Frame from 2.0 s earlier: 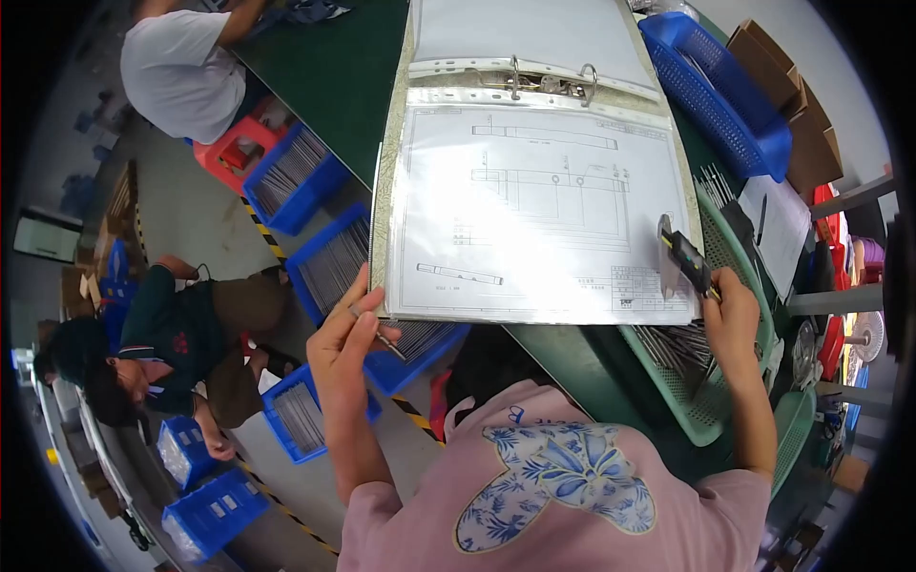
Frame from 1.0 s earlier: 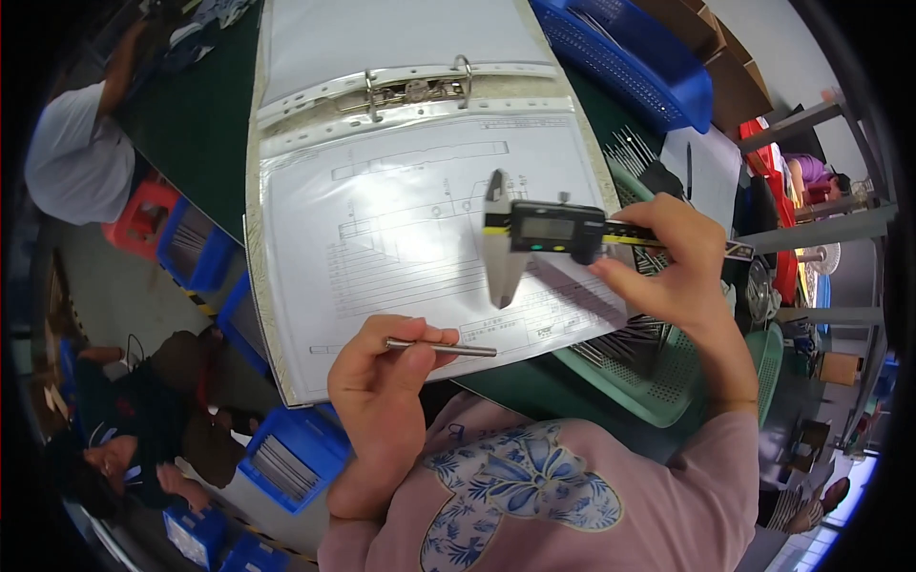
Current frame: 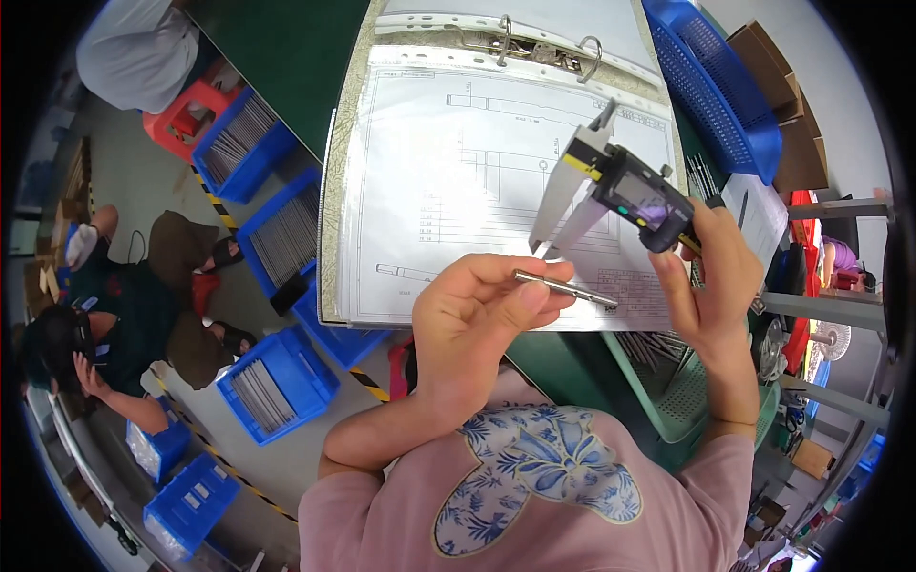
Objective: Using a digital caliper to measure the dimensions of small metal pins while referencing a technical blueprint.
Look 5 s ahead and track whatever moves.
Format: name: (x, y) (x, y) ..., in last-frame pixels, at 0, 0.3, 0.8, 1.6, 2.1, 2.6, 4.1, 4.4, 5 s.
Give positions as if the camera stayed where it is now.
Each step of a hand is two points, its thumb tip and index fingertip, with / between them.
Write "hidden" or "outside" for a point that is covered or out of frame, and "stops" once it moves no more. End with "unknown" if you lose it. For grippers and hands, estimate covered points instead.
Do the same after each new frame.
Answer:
digital caliper: (641, 197) (625, 205) (620, 208) (616, 207) (627, 208) (633, 208) (626, 359) (648, 341) (689, 283)
metal pin: (565, 289) (565, 294) (567, 296) (569, 295) (572, 298) hidden hidden (552, 331) (510, 259)
right hand: (657, 247)/(683, 201) (646, 250)/(670, 203) (643, 251)/(678, 216) (639, 251)/(676, 224) (641, 250)/(674, 224) (641, 252)/(676, 225) (648, 352)/(650, 321) (646, 351)/(657, 320) (678, 319)/(731, 263)

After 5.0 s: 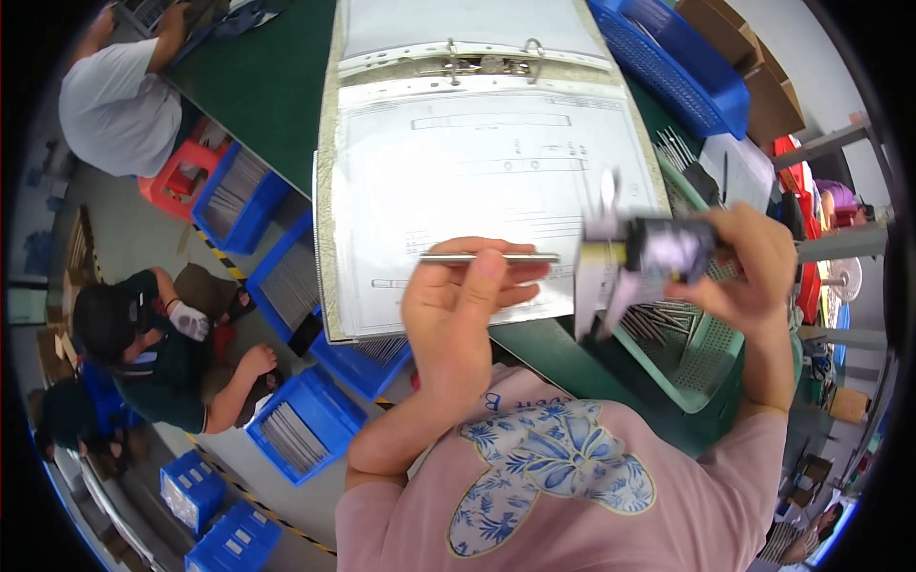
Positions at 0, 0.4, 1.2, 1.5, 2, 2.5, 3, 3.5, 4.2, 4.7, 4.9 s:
digital caliper: (667, 249) (680, 263) (640, 282) (632, 284) (621, 284) (602, 287) (631, 273) (704, 187) (710, 161) (681, 237) (615, 264)
metal pin: (488, 257) (510, 279) (481, 273) (478, 278) (472, 281) (465, 282) (496, 269) (573, 244) (405, 288) (317, 312) (292, 319)
ring binder with blueprints: (484, 126) (484, 126) (484, 126) (484, 126) (484, 126) (484, 126) (484, 126) (484, 126) (484, 126) (484, 126) (498, 106)
left hand: (484, 253)/(496, 242) (516, 283)/(522, 265) (485, 277)/(492, 255) (489, 281)/(492, 258) (485, 285)/(488, 265) (472, 288)/(472, 266) (508, 273)/(511, 255) (582, 250)/(584, 228) (669, 289)/(652, 303) (348, 361)/(350, 356) (271, 311)/(294, 296)
right hand: (663, 285)/(705, 220) (676, 297)/(719, 238) (671, 299)/(677, 243) (663, 298)/(673, 240) (652, 295)/(669, 242) (644, 298)/(671, 252) (659, 286)/(677, 238) (715, 236)/(721, 200) (703, 224)/(701, 204) (684, 272)/(698, 261) (637, 298)/(656, 288)

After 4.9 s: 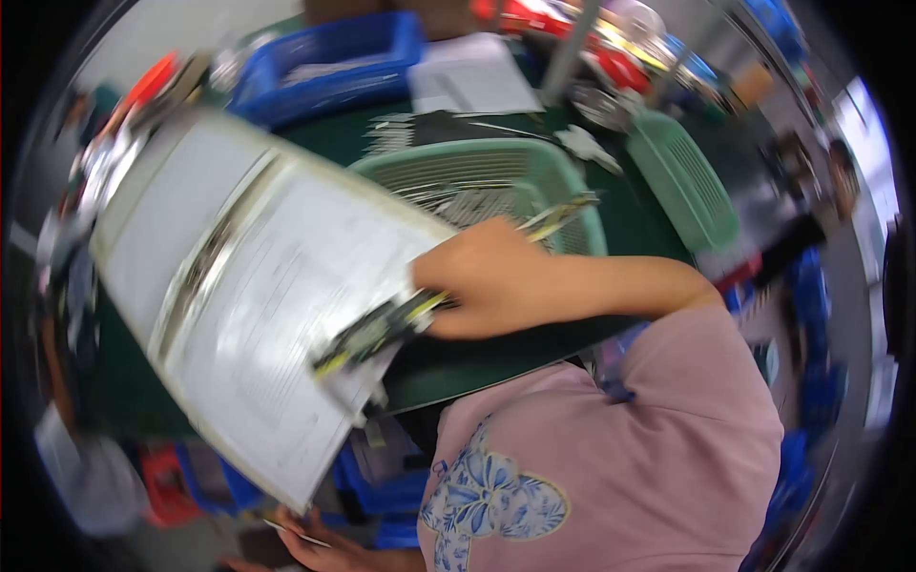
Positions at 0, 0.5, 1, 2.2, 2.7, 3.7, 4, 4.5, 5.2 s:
digital caliper: (394, 317) (363, 427) (245, 247) (442, 246) (404, 309) (424, 325) (422, 335) (411, 349) (438, 291)
metal pin: (298, 533) (289, 540) (280, 548) (306, 401) (297, 419) (314, 426) (312, 432) (306, 436) (333, 454)
ring binder with blueprints: (250, 279) (246, 292) (174, 242) (253, 316) stops
left hand: (283, 540)/(283, 520) (255, 552)/(247, 520) (270, 549)/(287, 543) (325, 414)/(326, 382) (295, 429)/(285, 390) (317, 426)/(311, 406) (314, 434)/(312, 413) (308, 444)/(308, 422) (338, 462)/(327, 443)
right hand: (437, 316)/(445, 289) (380, 408)/(369, 387) (304, 234)/(219, 255) (476, 261)/(456, 229) (438, 307)/(403, 264) (456, 316)/(407, 278) (451, 320)/(413, 280) (443, 327)/(419, 283) (444, 300)/(419, 245)

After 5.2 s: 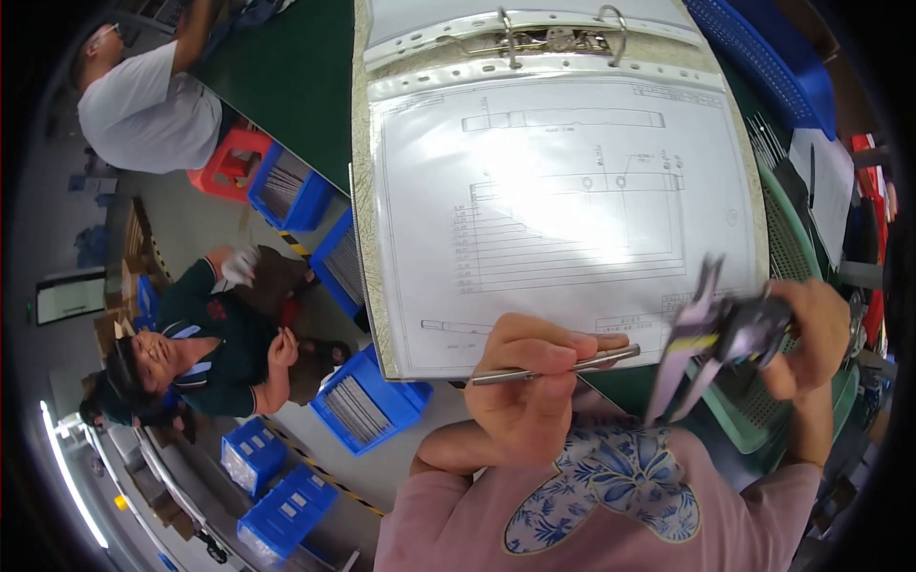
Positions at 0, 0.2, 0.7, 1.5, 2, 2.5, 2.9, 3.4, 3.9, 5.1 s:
digital caliper: (750, 330) (693, 239) (630, 267) (684, 180) (761, 258) (730, 266) (732, 261) (723, 256) (697, 254) (646, 122)
metal pin: (555, 366) (561, 376) (581, 394) (543, 345) (536, 332) (538, 334) (537, 336) (537, 334) (530, 335) (586, 376)
left hand: (549, 378)/(562, 350) (557, 393)/(572, 368) (591, 398)/(594, 385) (529, 364)/(555, 290) (520, 344)/(531, 263) (519, 346)/(547, 297) (520, 347)/(546, 306) (521, 347)/(547, 305) (512, 348)/(535, 301) (596, 380)/(620, 357)
right hand: (747, 344)/(776, 284) (729, 281)/(750, 232) (678, 299)/(705, 247) (711, 253)/(740, 204) (770, 301)/(799, 228) (745, 309)/(781, 248) (745, 307)/(781, 242) (742, 304)/(781, 254) (730, 300)/(772, 263) (685, 172)/(704, 143)

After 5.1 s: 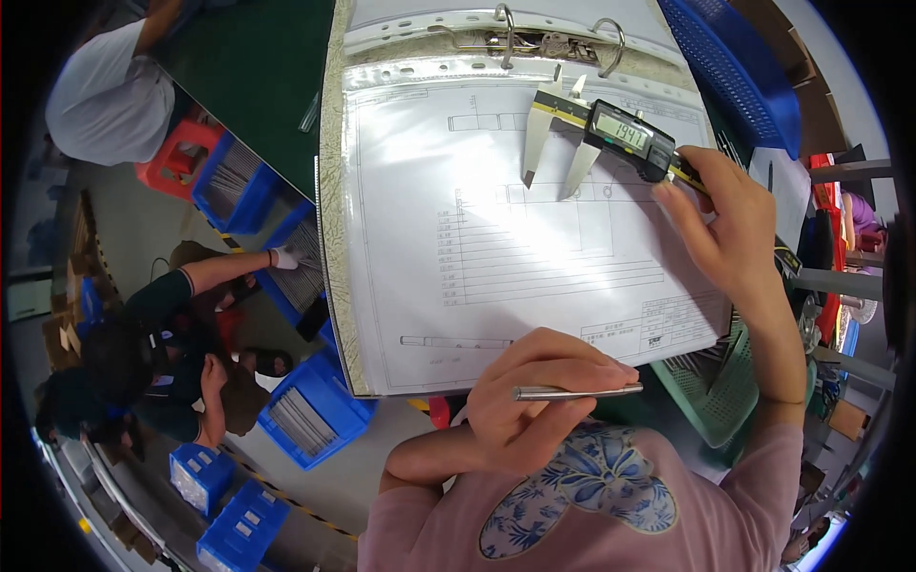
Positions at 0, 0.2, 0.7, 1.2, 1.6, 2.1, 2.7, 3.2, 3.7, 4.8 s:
digital caliper: (630, 139) (633, 140) (701, 179) (686, 350) (676, 343) (669, 344) (652, 337) (681, 350) (679, 355) (662, 362)
metal pin: (577, 392) (570, 379) (534, 343) (533, 332) (539, 335) (542, 336) (522, 332) (537, 356) (530, 354) (523, 367)
left hand: (584, 395)/(613, 372) (579, 387)/(606, 359) (517, 356)/(542, 306) (527, 344)/(542, 304) (532, 350)/(549, 307) (540, 353)/(562, 317) (509, 350)/(527, 307) (552, 364)/(566, 339) (533, 371)/(549, 330) (517, 381)/(536, 343)
right hand: (666, 190)/(684, 163) (669, 190)/(687, 164) (718, 240)/(743, 207) (701, 364)/(729, 312) (698, 355)/(719, 304) (693, 354)/(715, 306) (690, 349)/(711, 302) (694, 356)/(715, 305) (697, 365)/(719, 310) (688, 370)/(714, 326)

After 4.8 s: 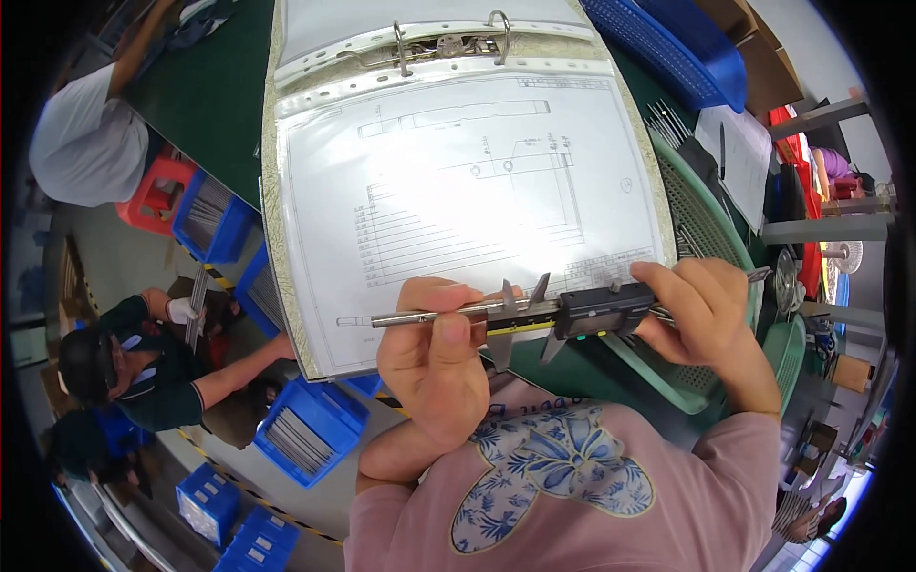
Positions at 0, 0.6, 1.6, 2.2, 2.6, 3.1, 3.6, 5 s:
digital caliper: (605, 310) (594, 308) (515, 255) (558, 252) (564, 249) (587, 256) (603, 260) (583, 269)
metal pin: (448, 313) (433, 311) (548, 472) (542, 456) (541, 445) (536, 437) (469, 401) (405, 355)
left hand: (443, 327)/(457, 291) (429, 326)/(441, 289) (571, 449)/(591, 442) (565, 449)/(580, 432) (563, 435)/(581, 421) (562, 433)/(573, 420) (479, 383)/(487, 378) (428, 348)/(428, 341)
right hand: (635, 315)/(652, 266) (630, 317)/(646, 265) (562, 272)/(575, 225) (600, 274)/(612, 228) (605, 275)/(615, 229) (628, 281)/(638, 238) (634, 288)/(646, 242) (625, 290)/(639, 249)

